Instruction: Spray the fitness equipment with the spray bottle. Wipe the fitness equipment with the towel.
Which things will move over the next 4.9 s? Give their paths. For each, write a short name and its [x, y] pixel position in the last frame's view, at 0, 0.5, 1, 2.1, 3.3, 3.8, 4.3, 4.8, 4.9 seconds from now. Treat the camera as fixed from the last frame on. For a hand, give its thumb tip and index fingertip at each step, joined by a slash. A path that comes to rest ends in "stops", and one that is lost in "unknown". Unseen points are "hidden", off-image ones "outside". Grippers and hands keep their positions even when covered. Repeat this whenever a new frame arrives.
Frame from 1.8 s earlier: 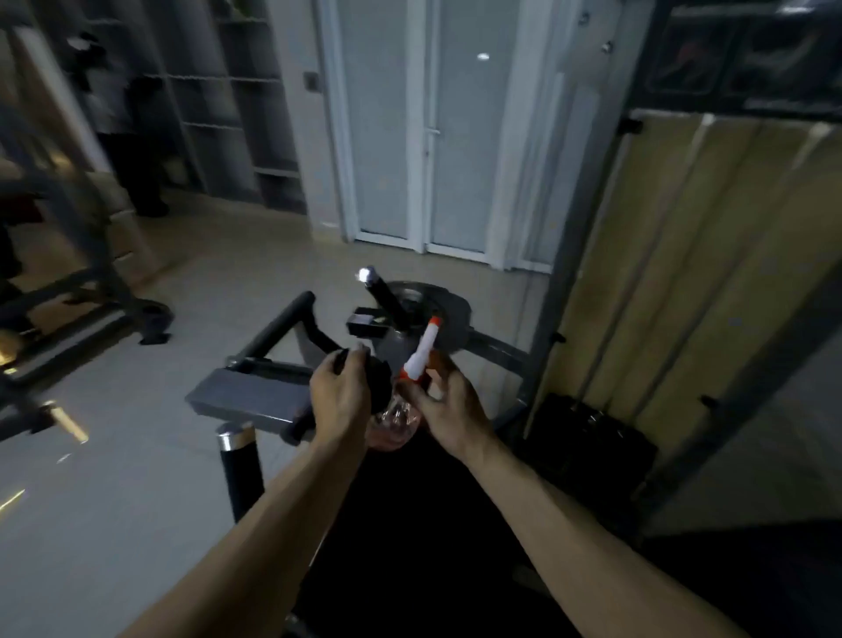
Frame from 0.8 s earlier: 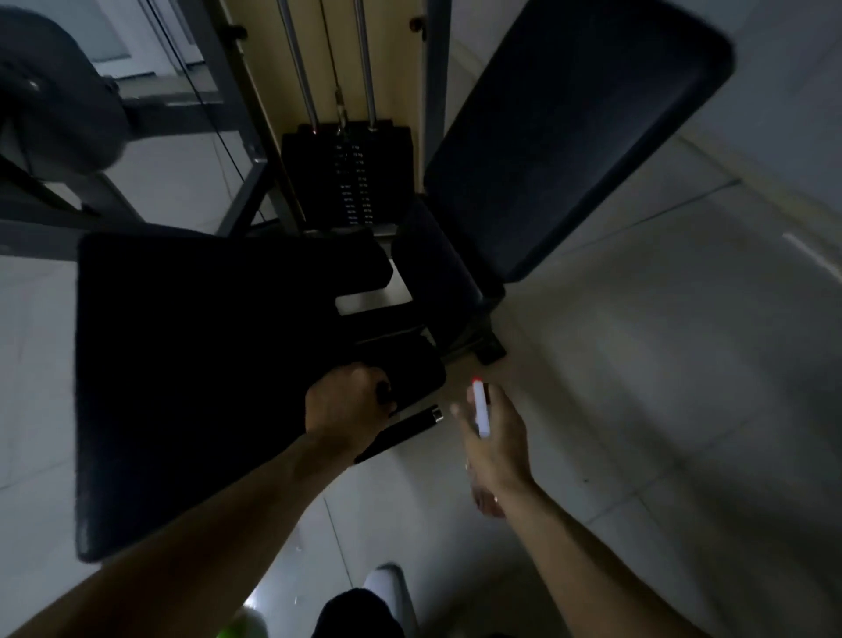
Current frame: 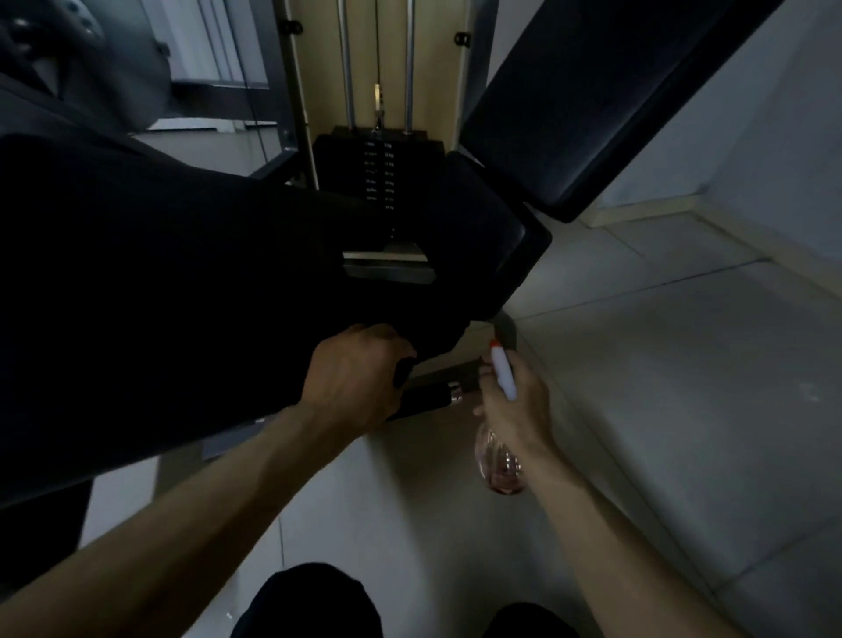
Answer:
pink spray bottle with white and red nozzle: [501, 431] [429, 617] [464, 635] [584, 561] [603, 610] stops
black towel: [401, 368] [300, 482] [318, 468] [494, 520] [379, 402] [432, 389] [452, 395] [433, 404] [445, 400]
left hand: [397, 383]/[406, 361] [303, 484]/[317, 448] [337, 472]/[340, 447] [507, 516]/[510, 511] [310, 420]/[317, 420] [313, 415]/[315, 420] stops
right hand: [485, 376]/[481, 363] [383, 513]/[394, 528] [440, 490]/[443, 515] [581, 551]/[579, 560] [378, 423]/[363, 397] [420, 390]/[431, 369] [454, 396]/[460, 378] [421, 429]/[418, 391] [436, 419]/[436, 371]

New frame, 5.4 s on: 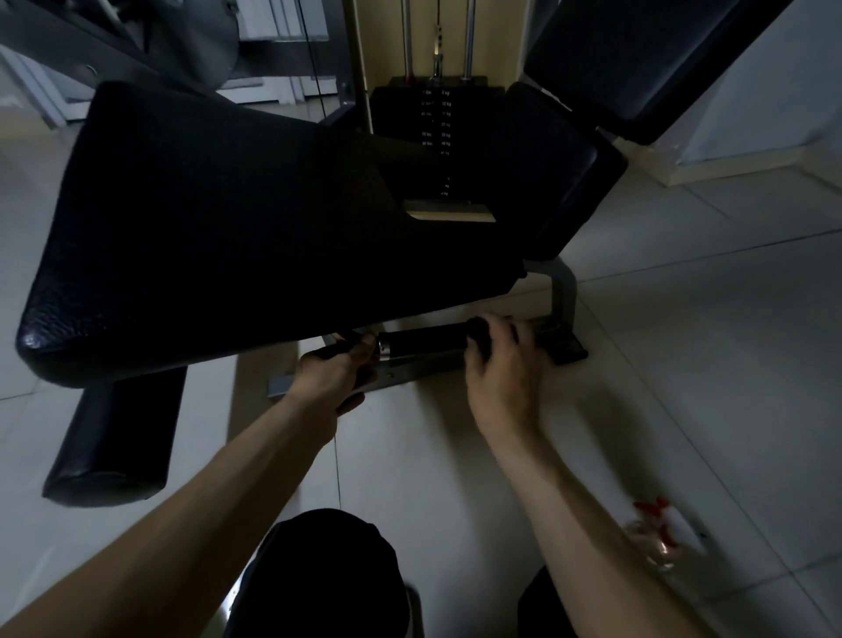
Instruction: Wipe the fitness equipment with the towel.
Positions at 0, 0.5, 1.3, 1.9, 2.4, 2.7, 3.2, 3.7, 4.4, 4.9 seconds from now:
black towel: [482, 335] [521, 334] [417, 364] [409, 389] [493, 310] [396, 330] [500, 320] [477, 323] [523, 368] [405, 364]
right hand: [463, 343]/[472, 316] [513, 336]/[522, 316] [411, 356]/[421, 365] [411, 377]/[405, 370] [488, 305]/[484, 305] [396, 335]/[399, 308] [518, 331]/[488, 308] [524, 352]/[491, 318] [513, 386]/[516, 350] [422, 364]/[405, 354]

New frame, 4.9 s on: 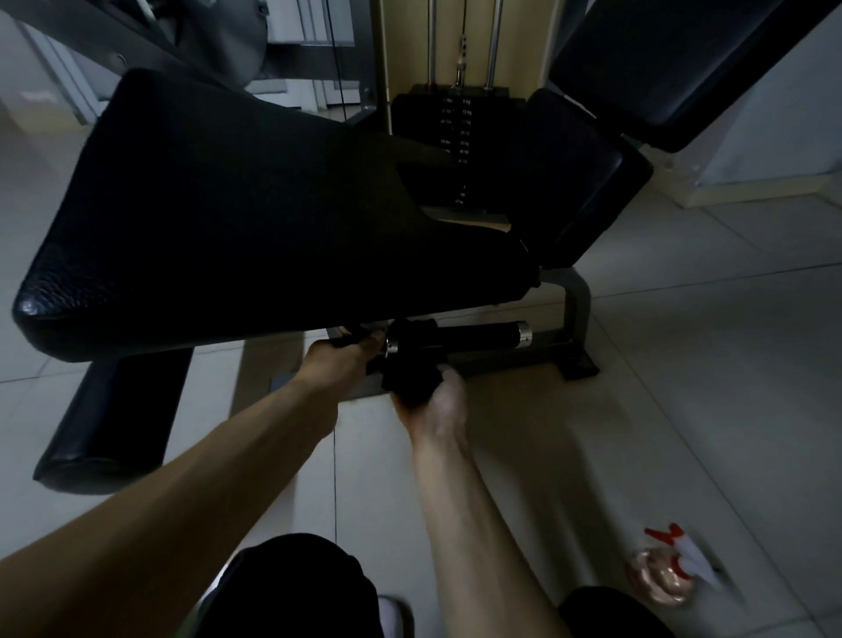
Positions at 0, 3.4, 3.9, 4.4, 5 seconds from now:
black towel: [412, 364] hidden hidden [508, 339] [516, 330]

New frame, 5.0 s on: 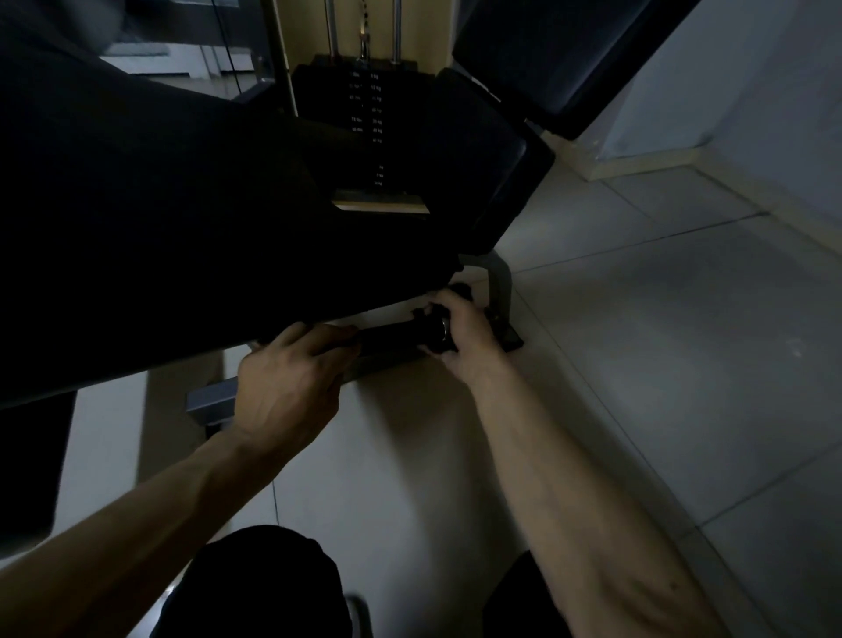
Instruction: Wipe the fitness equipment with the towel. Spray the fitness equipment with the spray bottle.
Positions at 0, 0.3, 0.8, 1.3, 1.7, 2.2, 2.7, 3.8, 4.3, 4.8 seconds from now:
pink spray bottle with white and red nozzle: [591, 514] [591, 514] [591, 514] [591, 514] [591, 514] [591, 514] [591, 514] [673, 256] outside outside
black towel: [441, 324] [420, 342] [391, 337] [463, 361] [359, 379] [369, 374] [548, 423] [533, 290] [435, 59] outside
left hand: [333, 368]/[347, 344] [333, 369]/[347, 347] [285, 392]/[298, 351] [269, 403]/[298, 358] [267, 410]/[297, 368] [299, 395]/[322, 361] [568, 392]/[562, 393] [539, 243]/[538, 282] unknown
right hand: [432, 293]/[430, 308] [416, 324]/[413, 332] [377, 356]/[387, 309] [431, 361]/[458, 347] [378, 377]/[391, 365] [354, 385]/[370, 341] [627, 393]/[589, 392] [691, 229]/[696, 261] outside outside

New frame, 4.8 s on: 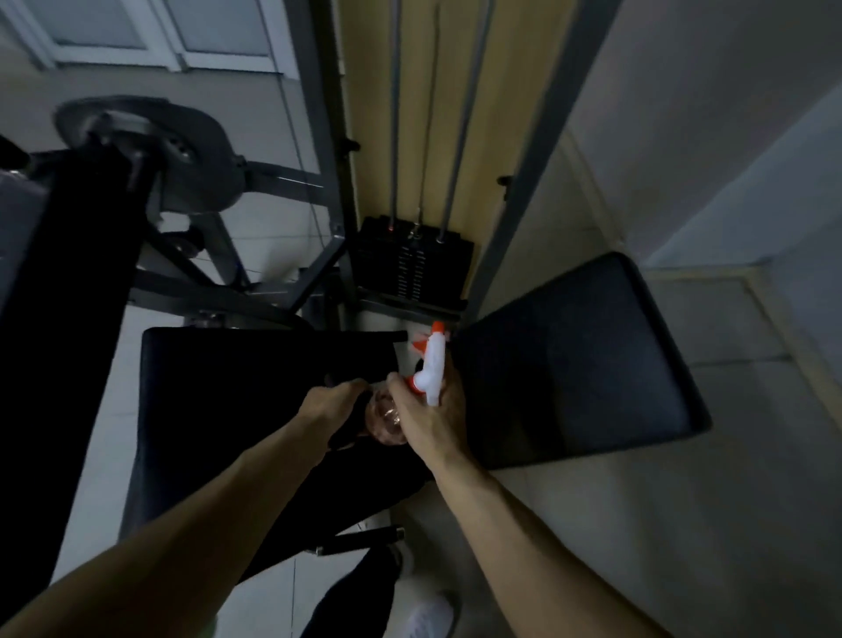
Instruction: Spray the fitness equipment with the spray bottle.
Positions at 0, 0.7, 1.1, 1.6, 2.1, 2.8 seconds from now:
pink spray bottle with white and red nozzle: [408, 391] [384, 309] [392, 303] [415, 323] [450, 321] [338, 259]
black towel: [350, 421] [339, 323] [357, 337] [337, 317] [348, 317] [298, 292]
left hand: [367, 381]/[360, 398] [344, 323]/[339, 320] [368, 348]/[365, 334] [347, 318]/[340, 313] [357, 317]/[350, 314] [302, 285]/[302, 289]
right hand: [387, 379]/[411, 331] [376, 307]/[379, 276] [379, 290]/[380, 282] [400, 329]/[406, 328] [426, 326]/[430, 330] [334, 260]/[334, 238]

